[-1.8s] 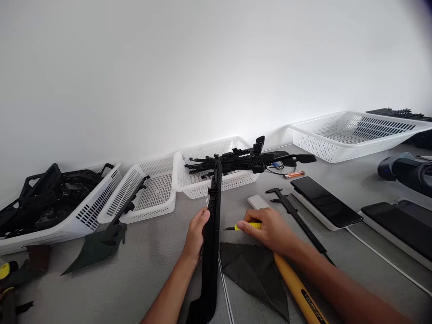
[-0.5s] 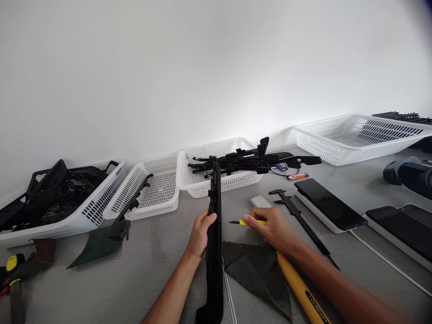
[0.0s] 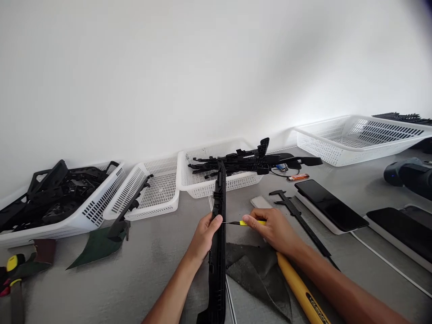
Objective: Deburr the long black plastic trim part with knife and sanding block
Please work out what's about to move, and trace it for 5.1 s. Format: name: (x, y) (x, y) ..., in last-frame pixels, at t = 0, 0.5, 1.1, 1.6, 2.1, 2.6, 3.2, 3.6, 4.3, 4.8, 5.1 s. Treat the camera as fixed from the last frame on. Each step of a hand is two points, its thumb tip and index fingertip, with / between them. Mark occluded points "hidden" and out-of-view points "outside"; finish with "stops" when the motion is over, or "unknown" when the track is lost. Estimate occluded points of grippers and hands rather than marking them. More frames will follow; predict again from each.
long black plastic trim part: (218, 246) (221, 248) (218, 247) (217, 252) (217, 251) (217, 253) (217, 252) (220, 254) stops
yellow utility knife: (253, 223) (260, 210) (257, 218) (255, 220) (256, 217) (256, 217) (255, 218) (264, 205) (254, 223) (258, 212) (255, 220)
left hand: (222, 213)/(224, 225) (234, 225)/(227, 235) (229, 223)/(230, 210) (228, 219)/(228, 222) (226, 217)/(226, 221) (226, 219)/(228, 218) (229, 221)/(228, 222) (234, 227)/(232, 227) (234, 226)/(235, 225) (235, 226)/(234, 226) (230, 224)/(229, 208)
right hand: (241, 216)/(256, 231) (251, 203)/(260, 218) (245, 213)/(253, 225) (243, 214)/(255, 228) (245, 209)/(255, 224) (244, 211)/(254, 222) (244, 210)/(261, 226) (257, 196)/(272, 214) (243, 215)/(257, 230) (252, 202)/(268, 221) (245, 212)/(264, 227)

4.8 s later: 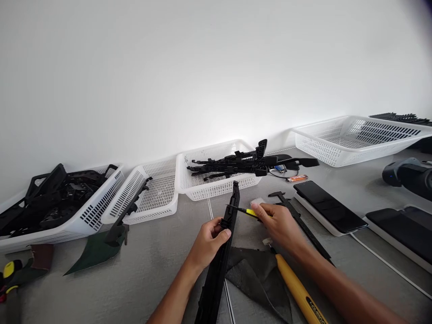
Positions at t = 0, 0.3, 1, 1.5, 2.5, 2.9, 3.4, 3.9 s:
long black plastic trim part: (220, 258) (219, 260) (214, 272) stops
yellow utility knife: (257, 214) (254, 223) stops
left hand: (234, 229)/(233, 229) (229, 227)/(228, 211) (222, 220)/(225, 210) (225, 223)/(228, 214) stops
right hand: (250, 204)/(268, 223) (244, 214)/(264, 229) (245, 213)/(265, 228) (248, 209)/(266, 225) (248, 209)/(266, 226) (246, 211)/(267, 227) stops

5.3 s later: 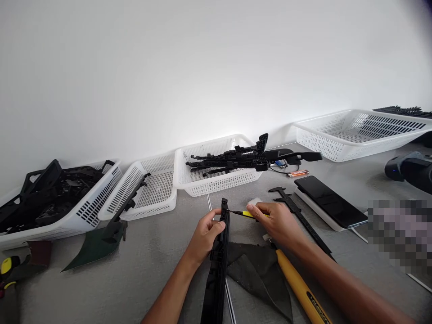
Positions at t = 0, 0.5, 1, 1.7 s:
long black plastic trim part: (217, 273) (217, 273) (216, 266) (215, 257)
left hand: (228, 220)/(229, 215) (230, 222)/(229, 216) (225, 217)/(225, 209) (211, 207)/(209, 199)
right hand: (246, 205)/(266, 221) (247, 201)/(269, 217) (241, 207)/(259, 224) (240, 212)/(247, 216)

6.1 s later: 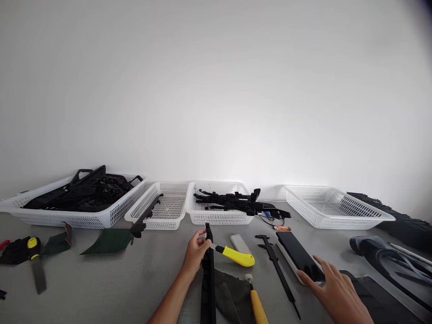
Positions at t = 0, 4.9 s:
long black plastic trim part: (209, 288) (210, 302)

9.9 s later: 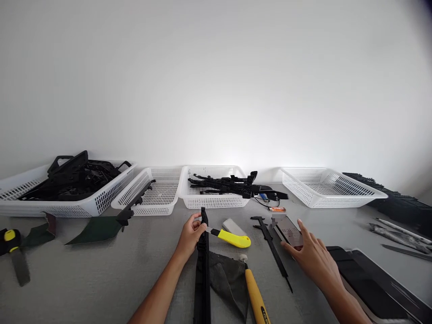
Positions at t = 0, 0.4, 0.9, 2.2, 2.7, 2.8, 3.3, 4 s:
long black plastic trim part: (203, 274) (202, 275) (202, 261) (206, 252) (203, 230) (204, 225) (200, 258) (202, 245)
yellow utility knife: (232, 238) (232, 238) (229, 229) (230, 227) (231, 226) (231, 225) (231, 223) (228, 225)
left hand: (208, 222)/(204, 215) (209, 222)/(204, 215) (203, 215)/(200, 211) (205, 218)/(207, 216) (201, 224)/(200, 226) (202, 225)/(197, 229) (200, 218)/(194, 223) (204, 216)/(201, 220)
right hand: (285, 237)/(299, 221) (242, 257)/(238, 236) (229, 236)/(223, 229) (232, 233)/(231, 234) unknown

